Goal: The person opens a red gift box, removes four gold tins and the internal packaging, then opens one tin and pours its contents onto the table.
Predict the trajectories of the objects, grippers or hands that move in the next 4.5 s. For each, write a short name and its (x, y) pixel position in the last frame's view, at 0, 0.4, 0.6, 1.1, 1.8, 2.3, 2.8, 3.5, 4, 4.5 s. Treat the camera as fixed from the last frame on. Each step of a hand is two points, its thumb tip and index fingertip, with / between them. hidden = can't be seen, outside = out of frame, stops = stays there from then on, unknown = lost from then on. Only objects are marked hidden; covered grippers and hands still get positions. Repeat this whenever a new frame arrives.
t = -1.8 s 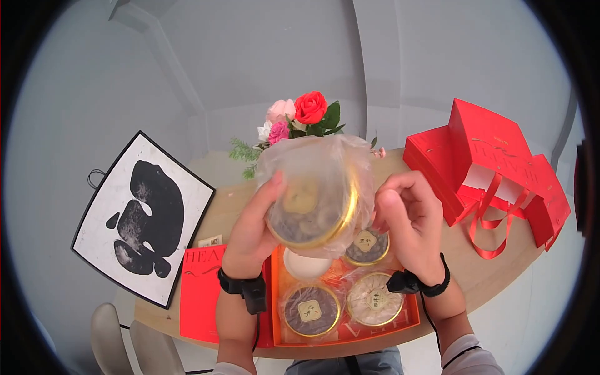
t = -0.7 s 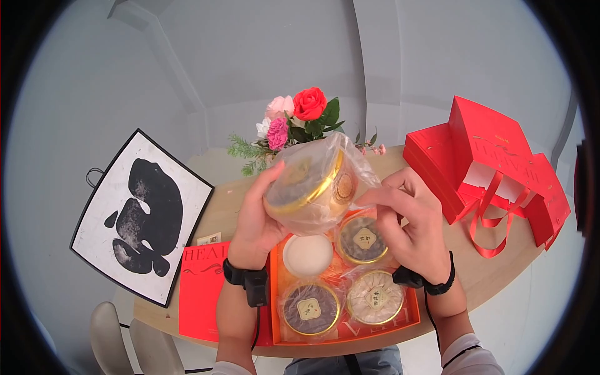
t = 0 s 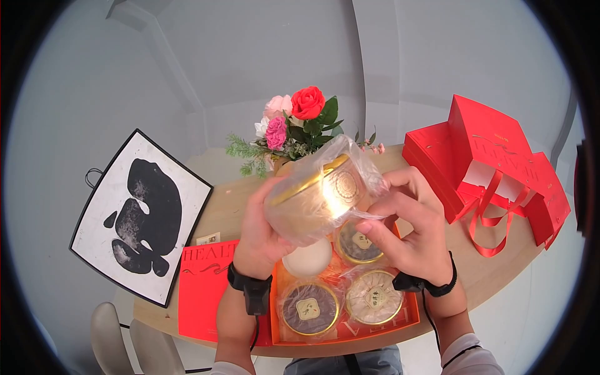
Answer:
left hand: (278, 175)/(309, 170) (273, 177)/(308, 170) (268, 180)/(306, 172) (254, 179)/(296, 166) (273, 178)/(308, 166) (271, 182)/(312, 170) (269, 178)/(302, 166) (275, 178)/(301, 168) (270, 176)/(297, 165) (269, 174)/(295, 161)
right hand: (361, 225)/(367, 215) (363, 228)/(374, 220) (363, 230)/(373, 223) (362, 228)/(368, 219) (364, 224)/(379, 201) (360, 230)/(369, 222) (361, 248)/(372, 237) (362, 238)/(364, 223) (365, 233)/(366, 224) (366, 233)/(367, 223)

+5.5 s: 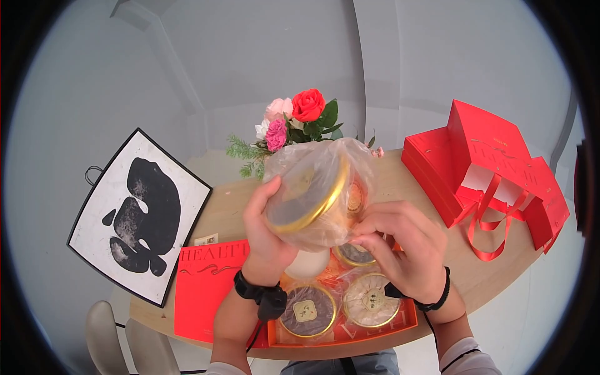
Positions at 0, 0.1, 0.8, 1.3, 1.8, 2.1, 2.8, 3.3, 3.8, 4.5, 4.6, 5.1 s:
gold tin in a clear plastic bag: (315, 197) (313, 199) (335, 211) (336, 209) (335, 211) (341, 222) (340, 215) (329, 207) (320, 199) (317, 196) (319, 196) (323, 199)
left hand: (272, 180)/(294, 168) (266, 182)/(290, 167) (295, 202)/(326, 186) (292, 193)/(328, 185) (283, 197)/(318, 185) (301, 202)/(332, 196) (298, 200)/(331, 192) (285, 193)/(318, 184) (274, 185)/(302, 175) (274, 181)/(303, 172) (276, 182)/(306, 174) (279, 182)/(308, 175)
right hand: (356, 237)/(363, 227) (358, 239)/(366, 229) (360, 256)/(371, 239) (363, 244)/(377, 228) (359, 257)/(375, 246) (359, 279)/(379, 264) (359, 267)/(371, 249) (373, 253)/(375, 233) (388, 236)/(386, 218) (394, 234)/(408, 218) (397, 233)/(411, 216) (404, 228)/(414, 214)

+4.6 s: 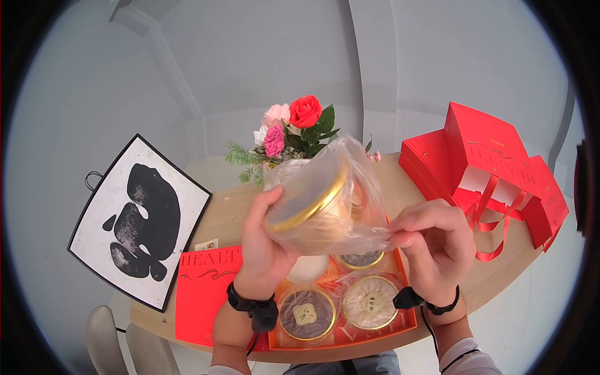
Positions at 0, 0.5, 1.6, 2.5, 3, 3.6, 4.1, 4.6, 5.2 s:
gold tin in a clear plastic bag: (316, 202) (320, 204) (319, 204) (317, 189) (312, 185) (313, 193) (317, 196) stops
left hand: (274, 188)/(303, 179) (278, 188)/(306, 181) (279, 188)/(304, 185) (263, 197)/(298, 170) (269, 183)/(302, 165) (273, 185)/(301, 174) (275, 185)/(304, 175) (275, 187)/(301, 179) (277, 186)/(310, 184)
right hand: (392, 236)/(406, 220) (400, 231)/(409, 218) (408, 230)/(417, 230) (395, 222)/(391, 206) (406, 209)/(402, 201) (395, 220)/(391, 214) (394, 224)/(390, 216) (399, 219)/(394, 211) (392, 222)/(388, 210)

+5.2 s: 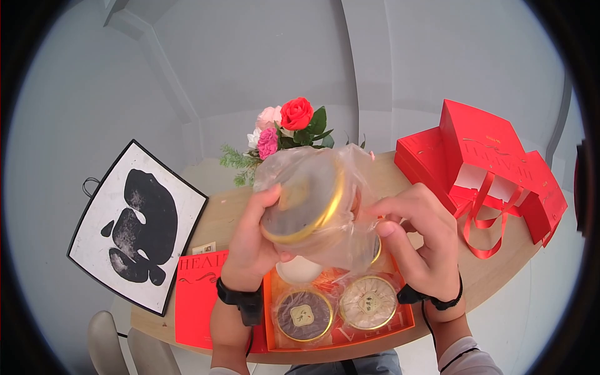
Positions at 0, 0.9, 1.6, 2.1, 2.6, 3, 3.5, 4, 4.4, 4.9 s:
gold tin in a clear plastic bag: (309, 201) (315, 212) (327, 227) (323, 231) (320, 233) (308, 220) (319, 226) (331, 229) (339, 235) (331, 235)
left hand: (269, 190)/(301, 186) (278, 192)/(305, 191) (301, 199)/(325, 203) (294, 196)/(315, 201) (291, 196)/(314, 199) (274, 190)/(299, 187) (290, 216)/(296, 170) (295, 221)/(304, 174) (333, 311)/(307, 191) (323, 272)/(301, 194)
right hand: (384, 224)/(378, 212) (385, 250)/(358, 234) (396, 258)/(353, 247) (399, 247)/(391, 237) (404, 248)/(410, 248) (419, 241)/(414, 197) (370, 241)/(363, 175) (377, 228)/(364, 179) (388, 212)/(368, 181) (370, 201)/(345, 217)

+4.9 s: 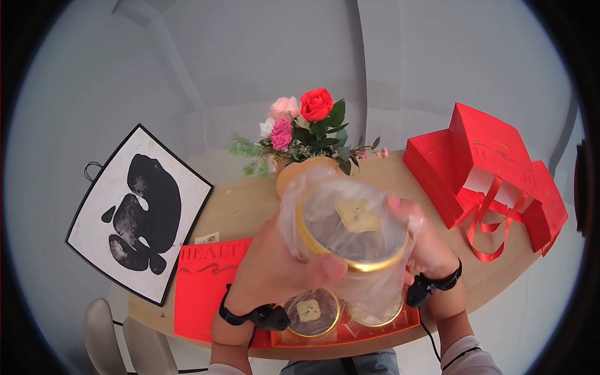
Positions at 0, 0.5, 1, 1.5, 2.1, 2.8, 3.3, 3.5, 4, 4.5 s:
gold tin in a clear plastic bag: (352, 228) (343, 235) (319, 241) (326, 234) (335, 235) (343, 202) (342, 243) (333, 246) (312, 243) (314, 244)
left hand: (352, 264)/(323, 185) (345, 282)/(323, 178) (274, 225)/(279, 183) (271, 227)/(282, 166) (273, 236)/(288, 173) (316, 221)/(277, 145) (344, 287)/(366, 199) (331, 288)/(338, 202) (329, 265)/(305, 217) (337, 259)/(312, 217)
right hand: (391, 196)/(362, 211) (383, 201)/(354, 200) (350, 257)/(333, 231) (348, 270)/(347, 197) (339, 295)/(320, 226) (374, 192)/(356, 193) (359, 217)/(343, 206) (369, 206)/(355, 206) (379, 236)/(373, 211) (376, 241)/(369, 217)

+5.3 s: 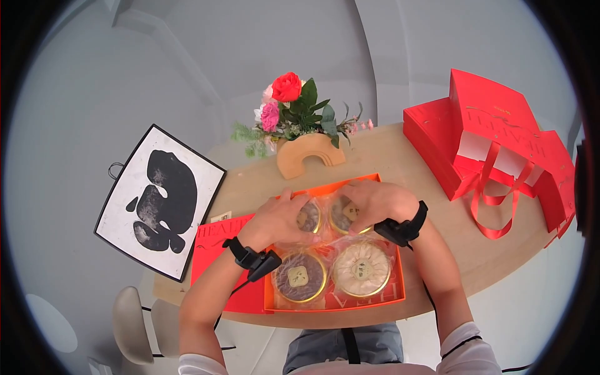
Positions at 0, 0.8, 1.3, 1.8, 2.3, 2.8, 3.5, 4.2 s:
left hand: (314, 241)/(306, 194) (308, 245)/(307, 196) (334, 215)/(322, 186) (348, 199)/(339, 201) (341, 195)/(333, 200) (348, 194)/(346, 187) (355, 191)/(355, 182) (360, 187)/(362, 183)
right hand: (356, 231)/(344, 197) (371, 226)/(342, 199) (365, 224)/(343, 186) (368, 209)/(351, 183) (373, 187)/(357, 179) (377, 188)/(370, 181) (379, 186)/(371, 187) (370, 181)/(367, 176)

